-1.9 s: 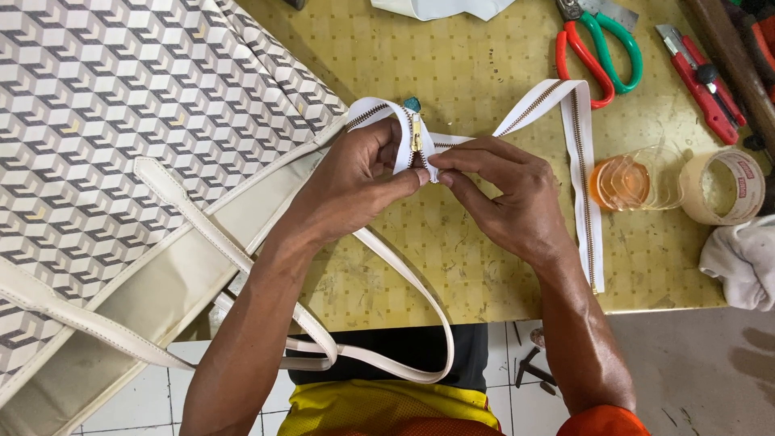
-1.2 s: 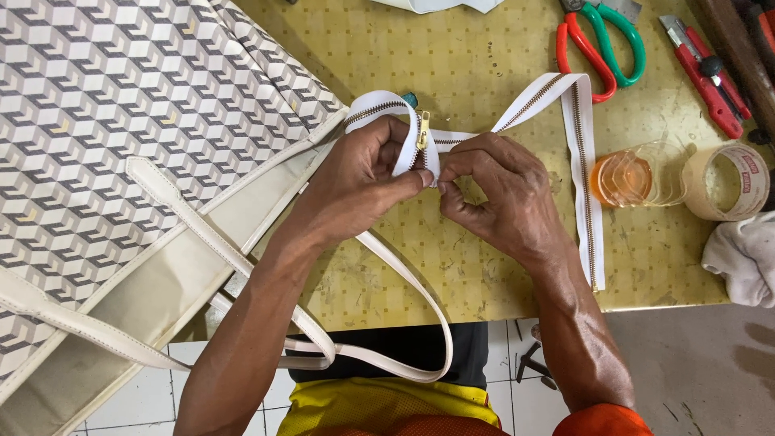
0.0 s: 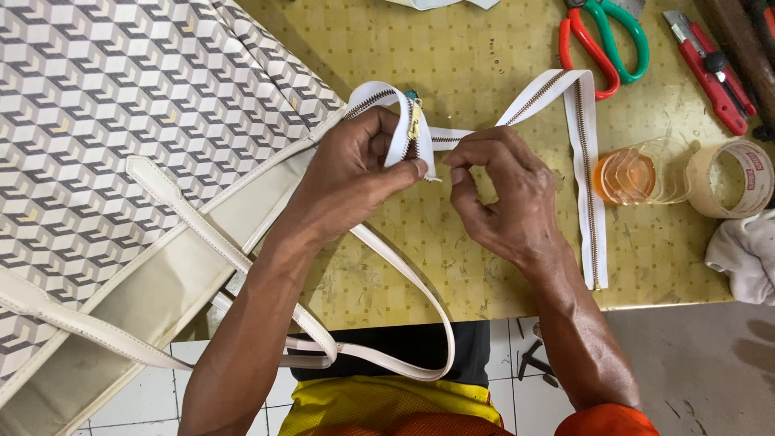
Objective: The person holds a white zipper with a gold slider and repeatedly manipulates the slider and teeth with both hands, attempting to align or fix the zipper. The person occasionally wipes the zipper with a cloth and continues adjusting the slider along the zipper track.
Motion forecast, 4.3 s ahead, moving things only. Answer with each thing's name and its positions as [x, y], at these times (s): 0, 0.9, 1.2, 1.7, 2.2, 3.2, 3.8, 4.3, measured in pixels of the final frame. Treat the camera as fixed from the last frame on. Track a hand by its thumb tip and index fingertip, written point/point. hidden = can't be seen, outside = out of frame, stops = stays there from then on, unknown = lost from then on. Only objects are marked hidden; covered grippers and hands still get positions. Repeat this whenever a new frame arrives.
left hand: [427, 164]/[419, 153] [430, 169]/[421, 154] [434, 175]/[420, 167] [442, 182]/[428, 153] [437, 182]/[428, 155] [435, 175]/[429, 150] [440, 174]/[437, 154] [431, 152]/[433, 148]
right hand: [464, 167]/[453, 160] [440, 174]/[444, 168] [443, 179]/[445, 175] [443, 175]/[445, 173] [451, 179]/[450, 182] [444, 170]/[446, 172] [468, 142]/[444, 159] [458, 153]/[470, 131]

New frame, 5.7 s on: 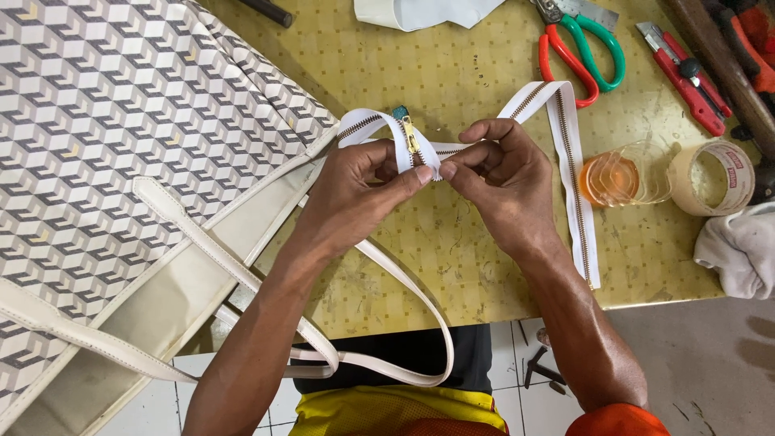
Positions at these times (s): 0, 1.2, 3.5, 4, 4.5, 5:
white zipper with gold slider: [446, 150] [432, 149] [191, 123] [241, 265] [211, 280] [237, 315]
right hand: [442, 170]/[464, 140] [437, 171]/[438, 176] [520, 216]/[509, 224] [495, 162]/[497, 165] [509, 133]/[512, 138] [699, 149]/[709, 113]

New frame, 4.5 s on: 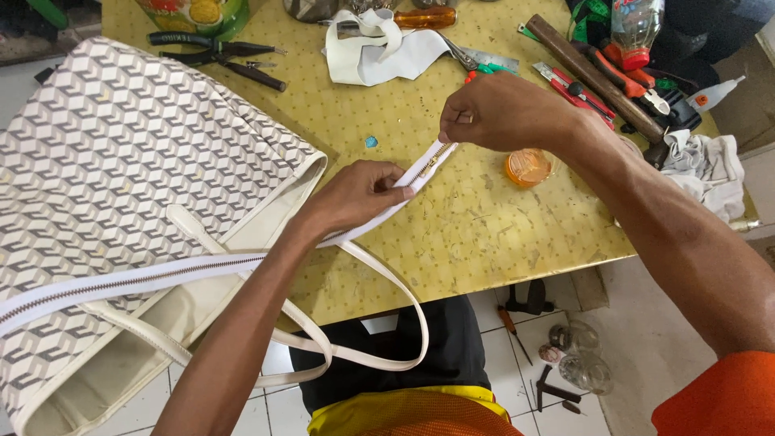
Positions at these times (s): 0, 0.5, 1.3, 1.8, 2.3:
white zipper with gold slider: [236, 263] [256, 297] [274, 293] [271, 290] [253, 290]
left hand: [413, 190]/[416, 190] [417, 199]/[411, 193] [424, 212]/[426, 205] [430, 210]/[430, 203] [423, 205]/[423, 199]
right hand: [443, 134]/[448, 140] [564, 125]/[560, 101] [523, 192]/[536, 130] [527, 191]/[539, 128] [534, 198]/[553, 138]

